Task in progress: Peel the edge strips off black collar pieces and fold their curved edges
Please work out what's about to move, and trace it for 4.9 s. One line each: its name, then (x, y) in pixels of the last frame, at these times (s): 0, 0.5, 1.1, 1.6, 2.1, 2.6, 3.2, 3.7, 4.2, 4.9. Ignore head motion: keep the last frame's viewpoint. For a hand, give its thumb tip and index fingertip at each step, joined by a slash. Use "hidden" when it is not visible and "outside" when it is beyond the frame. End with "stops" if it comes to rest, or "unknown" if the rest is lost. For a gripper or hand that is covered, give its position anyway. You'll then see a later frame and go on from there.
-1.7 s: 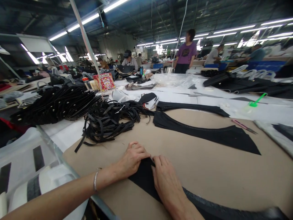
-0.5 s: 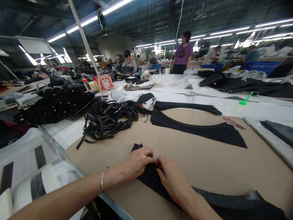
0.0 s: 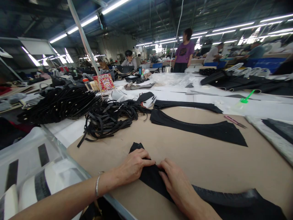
black curved collar piece: (195, 194) (184, 198) (184, 198) (185, 203) (192, 208) (174, 212) outside (178, 217) (176, 210) (168, 191)
left hand: (147, 162)/(157, 166) (147, 165)/(158, 168) (156, 177)/(167, 175) (158, 180)/(171, 178) (171, 190)/(184, 187) (157, 196)/(171, 191) (161, 201)/(178, 198) (166, 204)/(182, 200) (170, 196)/(185, 196) (187, 215)/(202, 214)
right hand: (163, 172)/(157, 172) (170, 176)/(163, 179) (172, 179)/(166, 183) (183, 188)/(177, 192) (192, 195)/(184, 196) (177, 200)/(171, 201) (194, 217)/(185, 218) (189, 209)/(181, 209) (188, 203)/(183, 203) outside

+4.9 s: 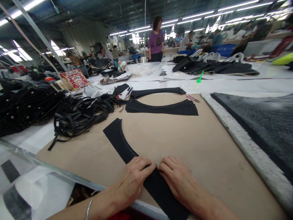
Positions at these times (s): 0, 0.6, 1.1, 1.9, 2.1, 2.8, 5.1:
black curved collar piece: (134, 160) (136, 160) (138, 163) (143, 168) (144, 168) (147, 171) (135, 168)
left hand: (146, 171)/(157, 167) (154, 171)/(163, 168) (160, 172)/(168, 179) (161, 179)/(175, 176) (165, 180)/(177, 176) (170, 185)/(184, 178) (132, 169)/(143, 158)
right hand: (164, 172)/(159, 176) (167, 175)/(166, 171) (175, 176)/(173, 180) (191, 181)/(182, 182) (195, 183)/(182, 180) (203, 188)/(186, 179) unknown

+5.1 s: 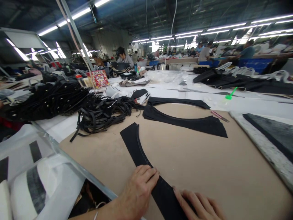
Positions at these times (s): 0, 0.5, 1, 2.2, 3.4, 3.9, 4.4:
black curved collar piece: (160, 189) (146, 171) (175, 134) (245, 142) stops
left hand: (151, 186)/(163, 176) (130, 132)/(130, 127) (144, 118)/(143, 114) (204, 152)/(206, 152) unknown

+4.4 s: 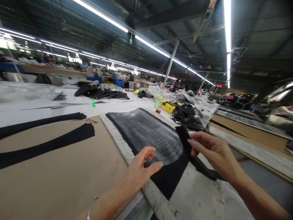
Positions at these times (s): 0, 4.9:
black curved collar piece: (195, 161) outside

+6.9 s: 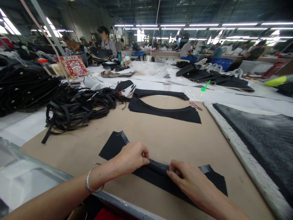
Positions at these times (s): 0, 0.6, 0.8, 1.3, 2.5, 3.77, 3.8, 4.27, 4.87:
left hand: (147, 161)/(147, 163) (143, 158)/(144, 161) (143, 158)/(144, 160) (143, 159)/(144, 160) (150, 175)/(163, 174) (153, 180)/(171, 175) (154, 180)/(171, 175) (163, 182)/(177, 175) (169, 181)/(178, 176)
right hand: (170, 171)/(172, 178) (167, 167)/(169, 175) (166, 168)/(169, 175) (167, 168)/(169, 176) (170, 170)/(174, 167) (202, 173)/(205, 173) (203, 173)/(205, 174) (207, 174)/(210, 177) (208, 173)/(208, 171)

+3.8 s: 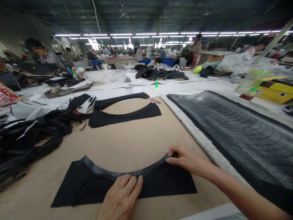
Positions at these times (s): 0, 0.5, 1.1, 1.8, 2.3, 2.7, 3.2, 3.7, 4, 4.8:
thin black edge strip: (128, 177) (127, 177) (127, 176) (130, 178) (126, 181) (127, 179) (127, 178) (125, 178) (123, 177) (117, 178)
left hand: (127, 195)/(142, 178) (136, 191)/(146, 175) (140, 188)/(148, 176) (143, 193)/(147, 175) (116, 184)/(124, 176) (101, 175)/(100, 173) (98, 173)/(98, 173) (100, 173)/(98, 172) (93, 173)/(93, 171) (89, 167)/(88, 165)
right hand: (168, 160)/(170, 159) (170, 159)/(172, 161) (171, 157)/(171, 155) (173, 155)/(174, 158) unknown

